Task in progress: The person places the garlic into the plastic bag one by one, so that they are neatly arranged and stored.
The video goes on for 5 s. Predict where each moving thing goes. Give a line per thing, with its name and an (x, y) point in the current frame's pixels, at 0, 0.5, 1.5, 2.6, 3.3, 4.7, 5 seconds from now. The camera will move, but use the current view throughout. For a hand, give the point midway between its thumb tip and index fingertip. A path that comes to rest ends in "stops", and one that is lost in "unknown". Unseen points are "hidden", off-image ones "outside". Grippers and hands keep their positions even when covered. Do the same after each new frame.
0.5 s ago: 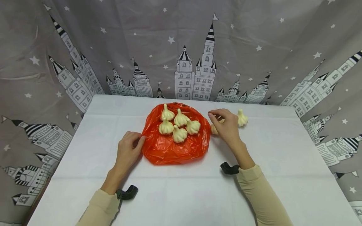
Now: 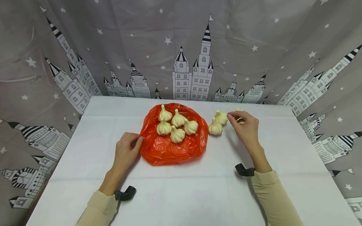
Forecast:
white garlic bulb: (215, 128) (215, 128) (214, 127) (201, 127) (171, 133) (159, 141) (160, 141)
right hand: (221, 115) (208, 118) (208, 117) (193, 118) (162, 123) (151, 128) (158, 122)

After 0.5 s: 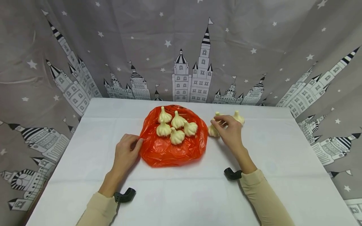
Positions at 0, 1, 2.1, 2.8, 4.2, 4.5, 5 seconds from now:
white garlic bulb: (213, 130) (214, 129) (201, 129) (171, 134) (159, 143) stops
right hand: (207, 120) (207, 119) (193, 119) (162, 125) (151, 130) (158, 123) (174, 114)

